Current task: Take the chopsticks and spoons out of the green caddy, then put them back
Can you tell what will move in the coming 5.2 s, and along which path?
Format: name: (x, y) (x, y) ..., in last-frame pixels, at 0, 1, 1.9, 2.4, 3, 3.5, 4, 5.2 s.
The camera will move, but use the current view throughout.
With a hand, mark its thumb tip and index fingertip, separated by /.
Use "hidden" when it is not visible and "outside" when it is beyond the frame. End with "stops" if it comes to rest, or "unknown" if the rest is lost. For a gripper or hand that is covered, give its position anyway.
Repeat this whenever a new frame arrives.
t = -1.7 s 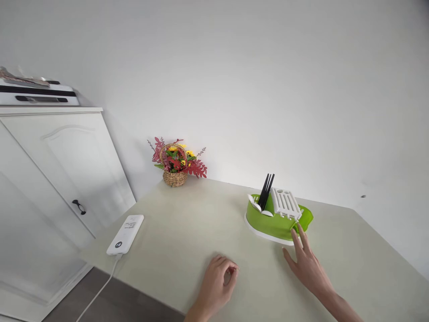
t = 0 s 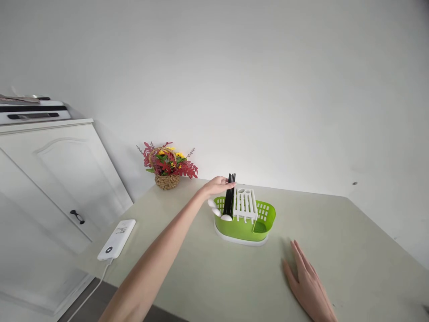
bunch of black chopsticks: (229, 198) (225, 196) (173, 198) (159, 244) (159, 249) (160, 249) (160, 250) (161, 252)
left hand: (239, 186)/(233, 186) (229, 181)/(229, 186) (163, 189)/(164, 190) (172, 221)/(170, 218) (179, 227)/(173, 225) (180, 228)/(174, 226) (180, 222)/(173, 223) (230, 212)/(231, 209)

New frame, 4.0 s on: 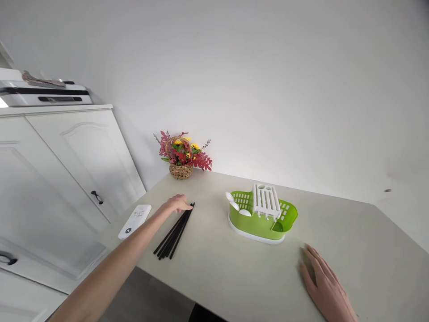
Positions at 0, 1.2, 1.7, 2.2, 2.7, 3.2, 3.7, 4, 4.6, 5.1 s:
bunch of black chopsticks: (175, 233) (189, 235) stops
bunch of white spoons: (237, 207) (245, 211) (245, 211) (244, 209) (244, 208) (237, 193) (231, 181) (208, 186) (201, 224) (198, 230)
left hand: (193, 210)/(186, 210) (249, 204)/(249, 202) (253, 219)/(251, 211) (252, 217)/(250, 212) (247, 210)/(246, 207) (244, 182)/(241, 182) (227, 163)/(221, 172) (210, 174)/(204, 182) (213, 212)/(202, 213) (214, 215)/(202, 216)

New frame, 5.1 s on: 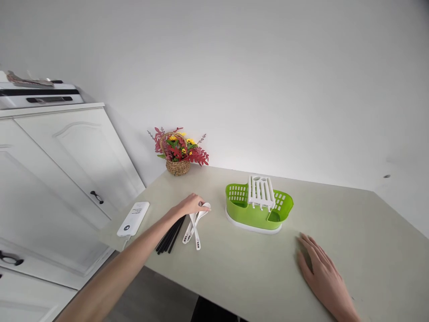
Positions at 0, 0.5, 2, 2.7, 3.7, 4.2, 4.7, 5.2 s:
green utensil caddy: (258, 207) (258, 207) (262, 209) (230, 185) (203, 182) stops
left hand: (210, 210)/(199, 211) (210, 207)/(205, 208) (268, 188)/(263, 179) (235, 177)/(239, 164) (203, 173)/(205, 161) (183, 208)/(183, 205) (182, 224)/(177, 220) (184, 228)/(180, 219)

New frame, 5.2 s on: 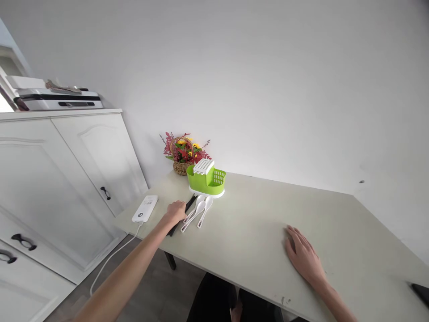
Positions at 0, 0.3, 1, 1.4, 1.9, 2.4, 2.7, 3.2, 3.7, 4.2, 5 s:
bunch of black chopsticks: (182, 214) (182, 204) (174, 192) (220, 212) (235, 221) (233, 222) (234, 224) (231, 231) stops
left hand: (189, 216)/(186, 209) (186, 212)/(183, 207) (176, 195)/(177, 198) (220, 216)/(218, 217) (231, 234)/(235, 218) (232, 229)/(235, 221) (234, 228)/(233, 222) (198, 220)/(197, 212) (203, 223)/(203, 211) (206, 214)/(199, 200) (201, 210)/(195, 210)

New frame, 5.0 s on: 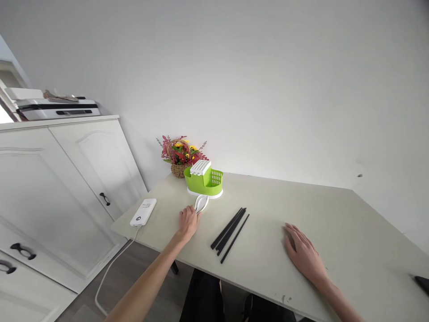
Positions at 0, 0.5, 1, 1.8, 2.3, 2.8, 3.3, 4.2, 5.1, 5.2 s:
green utensil caddy: (203, 181) (203, 181) (203, 181) (203, 181) (203, 181) (203, 181) (203, 181) (252, 188) (263, 191) (263, 191)
bunch of white spoons: (199, 207) (200, 206) (242, 219) (268, 229) (269, 231) (270, 235) stops
left hand: (200, 212)/(194, 212) (198, 212)/(197, 213) (239, 226)/(238, 227) (261, 245)/(264, 234) (261, 250)/(265, 234) (270, 250)/(261, 236) (218, 171)/(213, 164) (258, 180)/(258, 172) (225, 225)/(223, 226) (223, 224)/(222, 225)

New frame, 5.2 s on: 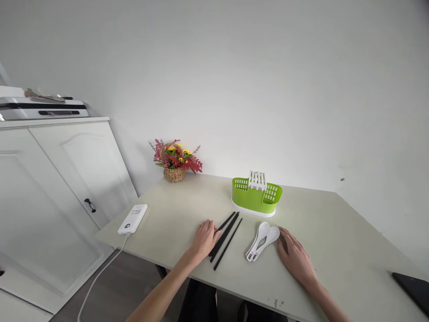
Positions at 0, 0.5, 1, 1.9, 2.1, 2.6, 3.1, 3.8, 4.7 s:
pair of black chopsticks: (223, 225) (213, 221) (213, 216) (213, 208) (216, 206) (242, 219) (251, 165) (249, 181) (249, 181)
left hand: (217, 231)/(216, 231) (206, 230)/(208, 229) unknown
right hand: (280, 242)/(277, 230) (280, 242)/(277, 230) (280, 243)/(278, 230) (284, 241)/(282, 230) (288, 231)/(285, 222) (247, 200)/(251, 210) (255, 148)/(255, 158) (244, 173)/(254, 167) (247, 178)/(256, 168)

